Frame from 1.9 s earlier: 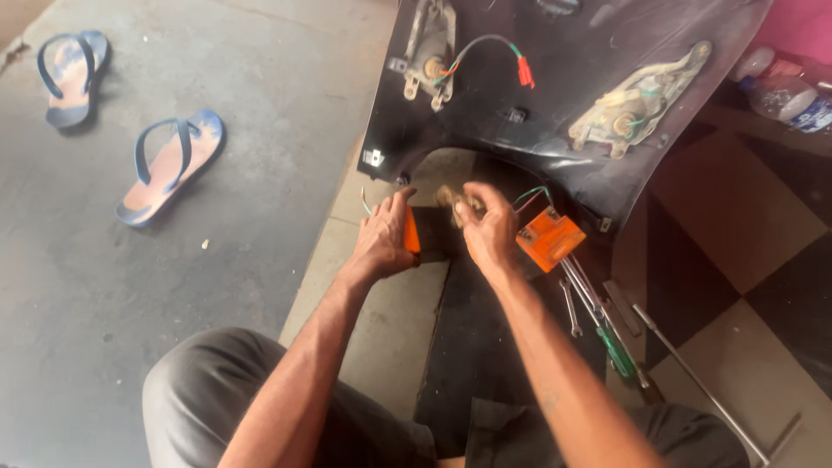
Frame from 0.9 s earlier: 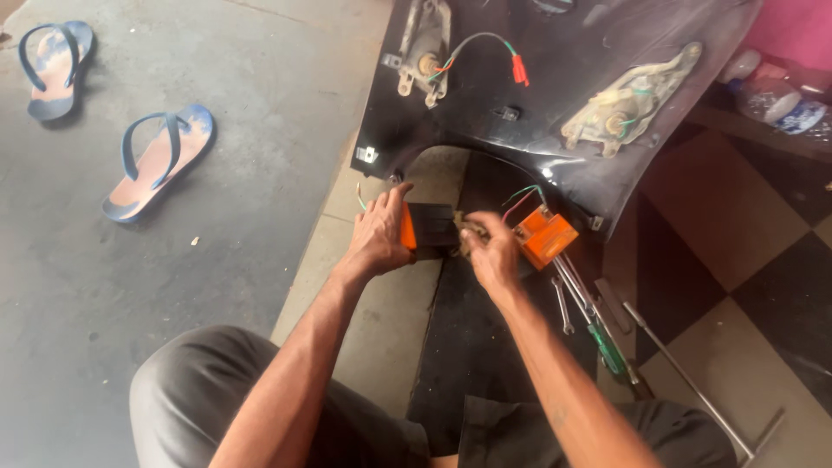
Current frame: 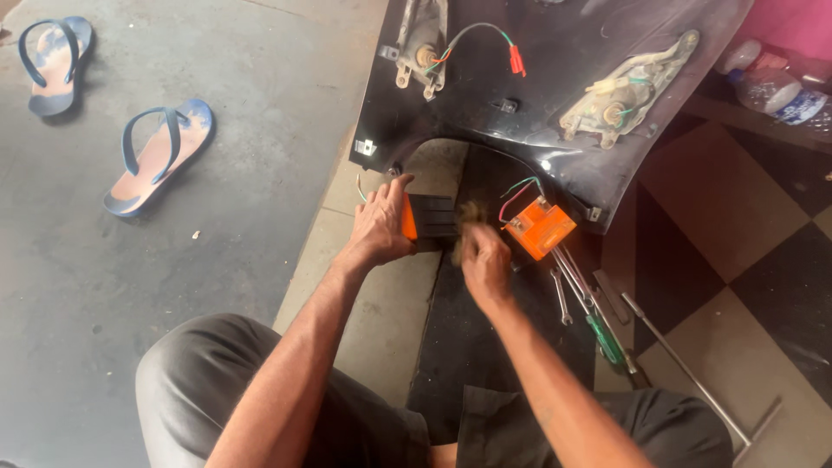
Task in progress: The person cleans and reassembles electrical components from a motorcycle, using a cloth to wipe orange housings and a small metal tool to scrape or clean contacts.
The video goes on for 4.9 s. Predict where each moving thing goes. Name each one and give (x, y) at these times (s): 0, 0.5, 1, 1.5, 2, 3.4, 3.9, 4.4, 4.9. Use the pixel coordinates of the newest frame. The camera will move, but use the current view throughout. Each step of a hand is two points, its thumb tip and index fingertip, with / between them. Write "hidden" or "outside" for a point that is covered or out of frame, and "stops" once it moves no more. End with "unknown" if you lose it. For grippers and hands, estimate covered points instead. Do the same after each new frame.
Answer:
orange and black battery: (424, 220) (434, 221) (427, 221) (448, 222) stops
orange and black battery: (537, 230) (537, 230) (537, 230) (537, 230) (550, 233) (512, 245) (513, 240) (509, 238) (498, 232)
dirty brown cloth: (468, 226) (480, 291) (493, 296) (523, 301) (569, 300) (562, 289) (517, 254) (505, 258) (500, 263)
left hand: (413, 249)/(406, 178) (425, 248)/(426, 188) (434, 274)/(473, 226) (482, 264)/(489, 218) (553, 271)/(521, 198) (533, 234)/(490, 205) (531, 225)/(508, 208) (526, 223)/(502, 218) (518, 214)/(499, 192)
right hand: (463, 238)/(458, 225) (486, 293)/(484, 282) (500, 296)/(497, 288) (545, 295)/(539, 284) (598, 288)/(591, 283) (581, 278)/(579, 271) (507, 277)/(514, 267) (495, 275)/(504, 266) (497, 265)/(500, 255)

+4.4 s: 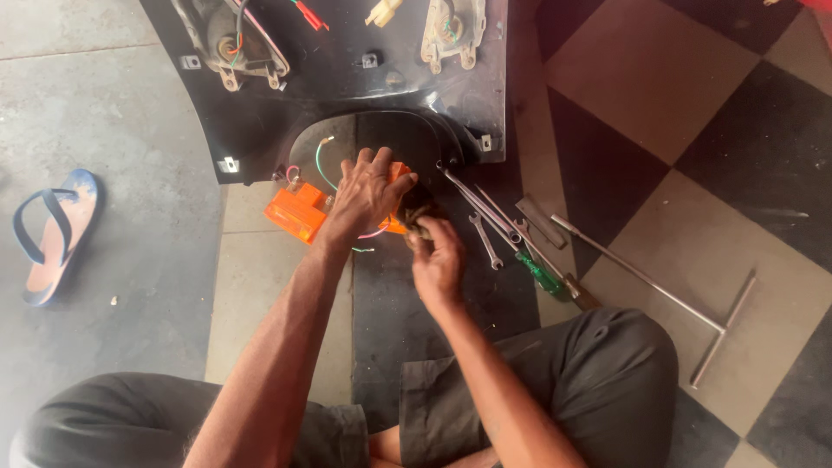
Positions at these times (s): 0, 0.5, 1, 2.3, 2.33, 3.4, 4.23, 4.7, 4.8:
orange and black battery: (403, 202) (391, 199) (397, 197) (388, 196) (391, 195) (412, 200) (411, 205) (389, 213) (382, 211)
dirty brown cloth: (419, 221) (415, 228) (422, 229) (408, 231) (411, 231) (437, 231) (449, 233) (457, 224) (463, 214)
left hand: (414, 180)/(394, 183) (404, 173)/(381, 157) (411, 174)/(385, 164) (406, 175)/(383, 165) (405, 175)/(382, 164) (440, 205)/(405, 163) (431, 231)/(399, 163) (394, 251)/(401, 180) (399, 250)/(396, 178)
right hand: (414, 242)/(421, 230) (413, 231)/(413, 220) (411, 234)/(410, 223) (411, 235)/(415, 224) (411, 236)/(415, 224) (429, 219)/(430, 210) (450, 224)/(451, 218) (467, 212)/(468, 207) (480, 204)/(479, 200)

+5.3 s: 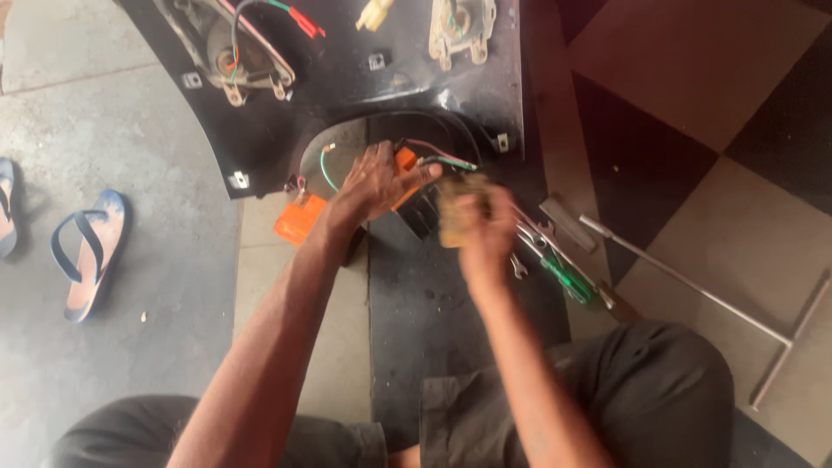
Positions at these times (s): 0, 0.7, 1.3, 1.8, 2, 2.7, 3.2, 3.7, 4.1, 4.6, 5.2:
orange and black battery: (416, 192) (414, 202) (426, 200) (424, 201) (426, 194) (436, 210) (428, 204) (445, 208) (435, 201) stops
dirty brown cloth: (460, 208) (432, 202) (453, 204) (463, 169) (443, 181) (456, 216) (438, 197) (502, 232) (440, 203) (442, 212) (438, 195)
left hand: (437, 171)/(397, 159) (419, 171)/(403, 183) (423, 171)/(398, 184) (424, 171)/(400, 195) (424, 163)/(412, 199) (418, 192)/(431, 165) (419, 194)/(432, 164) (418, 191)/(432, 163) (413, 199)/(430, 164) (409, 196)/(428, 160) (411, 191)/(425, 158)
right hand: (464, 202)/(466, 195) (426, 207)/(426, 191) (452, 210)/(453, 193) (430, 191)/(430, 170) (415, 219)/(412, 206) (462, 236)/(458, 219) (407, 238)/(401, 223) (491, 214)/(482, 206) (426, 230)/(418, 218) (434, 245)/(426, 233) (441, 219)/(431, 201)

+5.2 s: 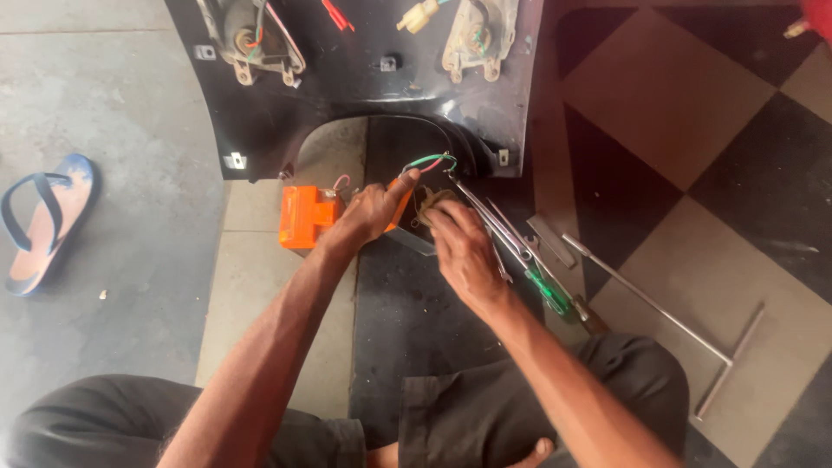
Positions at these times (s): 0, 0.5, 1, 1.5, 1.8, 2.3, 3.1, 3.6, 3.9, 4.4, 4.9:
orange and black battery: (413, 214) (418, 218) (426, 220) (424, 215) (420, 214) (414, 203) (428, 205) (432, 215) (422, 212) stops
dirty brown cloth: (435, 207) (456, 207) (479, 241) (461, 221) (457, 220) (424, 179) (471, 263) (543, 248) (556, 245) (605, 255) (553, 255)
left hand: (396, 201)/(415, 172) (401, 203)/(413, 176) (400, 198)/(410, 172) (405, 195)/(413, 175) (404, 191)/(413, 176) (403, 196)/(416, 164) (421, 189)/(431, 169) (466, 205)/(415, 191) (447, 238)/(405, 189) (337, 258)/(315, 213) (331, 258)/(270, 200)
right hand: (435, 229)/(428, 211) (454, 222)/(447, 209) (486, 225)/(486, 214) (464, 225)/(459, 209) (463, 255)/(446, 239) (421, 209)/(417, 186) (489, 248)/(491, 236) (569, 224)/(569, 212) (585, 222)/(588, 211) (561, 234)/(585, 214) (485, 239)/(485, 229)

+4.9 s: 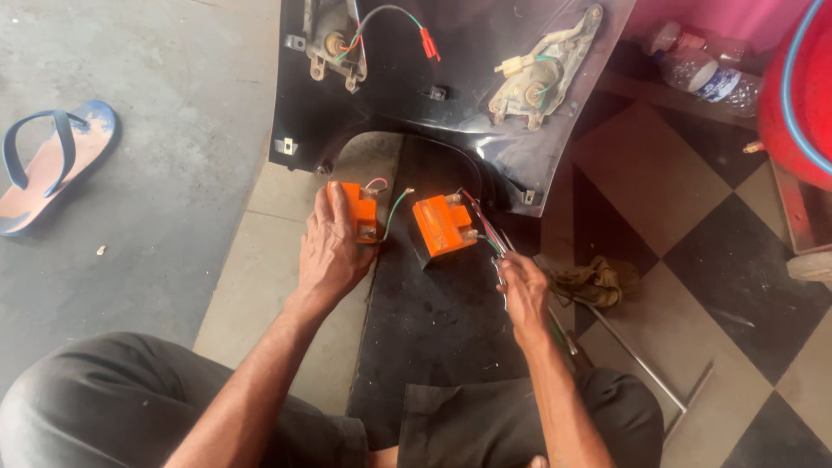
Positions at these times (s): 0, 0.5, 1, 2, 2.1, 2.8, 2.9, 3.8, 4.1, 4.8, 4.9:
orange and black battery: (354, 214) (349, 199) (354, 206) (354, 206) (354, 206) (362, 198) (368, 204) (379, 198) (382, 194) stops
orange and black battery: (442, 227) (443, 234) (460, 234) (458, 224) (459, 224) (467, 217) stops
left hand: (373, 252)/(331, 185) (329, 230)/(344, 166) (466, 279)/(433, 210) (418, 266)/(413, 271) (418, 273)/(412, 261) (355, 228)/(307, 182) (356, 223)/(317, 171) (356, 214)/(346, 177) (363, 212)/(354, 187) (364, 212)/(367, 197) (376, 205)/(376, 194)
right hand: (507, 261)/(503, 253) (446, 291)/(447, 299) (489, 256)/(488, 252) (490, 280)/(491, 272) (494, 275)/(501, 264) (382, 199)/(391, 191) (386, 207)/(400, 206) (401, 225)/(402, 233) (407, 240)/(412, 209) (503, 263)/(501, 258) (496, 260)/(495, 257)

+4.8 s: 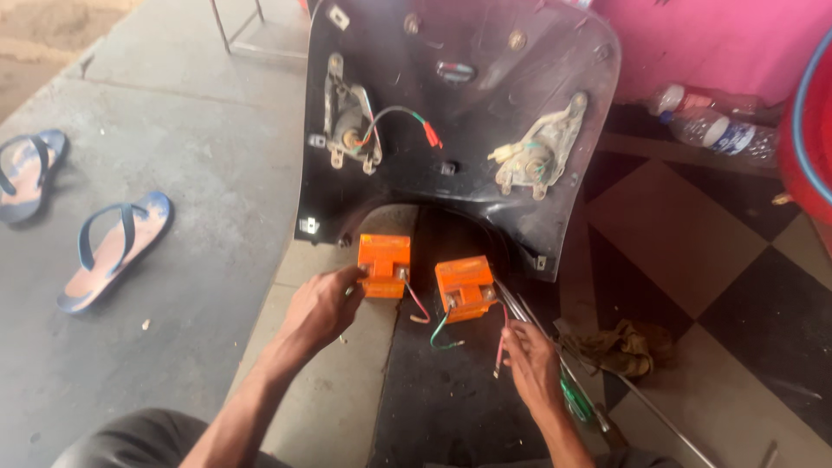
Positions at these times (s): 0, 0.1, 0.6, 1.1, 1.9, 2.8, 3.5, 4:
dirty brown cloth: (619, 350) (619, 350) (619, 350) (619, 350) (619, 350) (593, 336) (654, 352) (654, 352)
flat grey metal file: hidden hidden hidden hidden hidden hidden (581, 336) (601, 320)
left hand: (363, 286)/(366, 270) (375, 278)/(375, 267) (431, 321)/(418, 299) (431, 318)/(425, 300) (445, 322)/(436, 322) (439, 328)/(433, 328) (442, 326)/(433, 329) (446, 330)/(437, 327)
right hand: (505, 330)/(505, 323) (497, 327)/(499, 323) (492, 316)/(493, 317) (490, 324)/(491, 321) (513, 318)/(518, 309) (600, 336)/(612, 324) (575, 348)/(592, 329) (594, 316)/(600, 316)

